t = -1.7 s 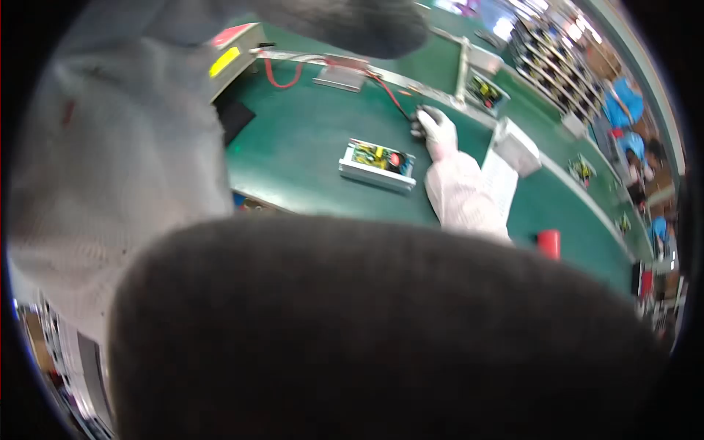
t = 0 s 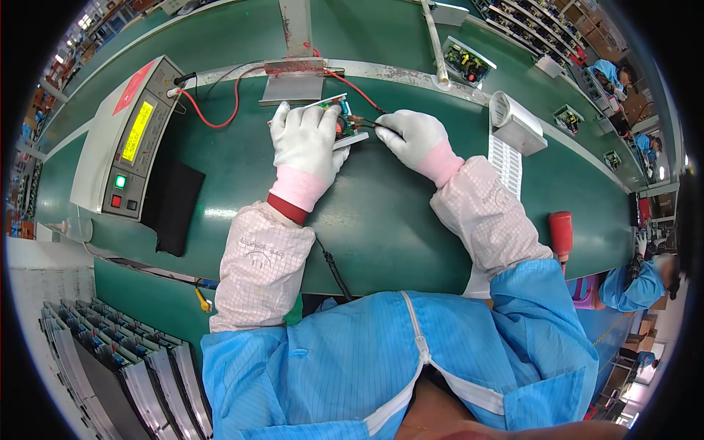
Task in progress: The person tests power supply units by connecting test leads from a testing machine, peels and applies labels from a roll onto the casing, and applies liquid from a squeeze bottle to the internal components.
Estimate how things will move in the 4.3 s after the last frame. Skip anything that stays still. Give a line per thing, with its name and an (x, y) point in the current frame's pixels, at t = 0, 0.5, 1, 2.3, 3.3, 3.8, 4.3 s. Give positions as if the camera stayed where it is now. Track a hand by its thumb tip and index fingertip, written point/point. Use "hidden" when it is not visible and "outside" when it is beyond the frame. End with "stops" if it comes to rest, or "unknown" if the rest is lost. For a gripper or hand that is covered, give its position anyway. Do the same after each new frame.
power supply unit in aluminium casing: (333, 122) (333, 123) (332, 122) (292, 85) stops
power supply unit in aluminium casing: (468, 63) (468, 63) (468, 63) (467, 55) (419, 171) stops
red and black test leads: (376, 111) (375, 112) (376, 107) (354, 84) stops
left hand: (339, 145)/(335, 108) (339, 144)/(335, 108) (339, 144)/(334, 107) (210, 182)/(173, 172) (430, 259)/(437, 235) (487, 262)/(490, 246) (484, 256)/(485, 244)
right hand: (386, 133)/(384, 125) (379, 128)/(378, 122) (378, 128)/(379, 123) (477, 55)/(483, 48) (514, 195)/(518, 170) (500, 264)/(505, 250) (492, 268)/(498, 250)

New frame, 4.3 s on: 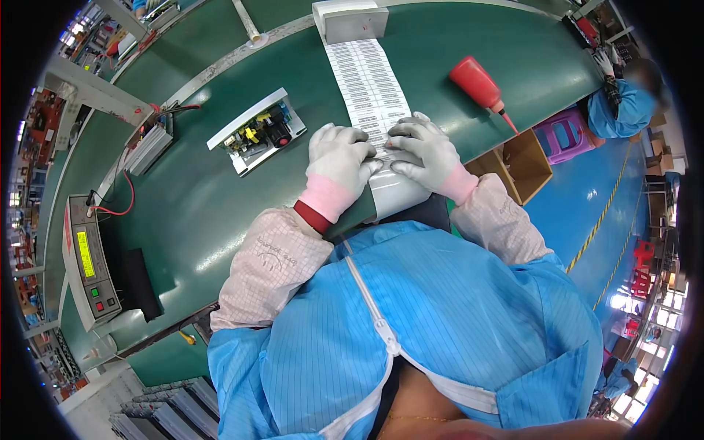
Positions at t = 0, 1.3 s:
small barcode label: (383, 155) (272, 107)
left hand: (376, 161)/(371, 149) (229, 148)/(222, 135)
right hand: (399, 166)/(392, 145) (291, 96)/(292, 95)

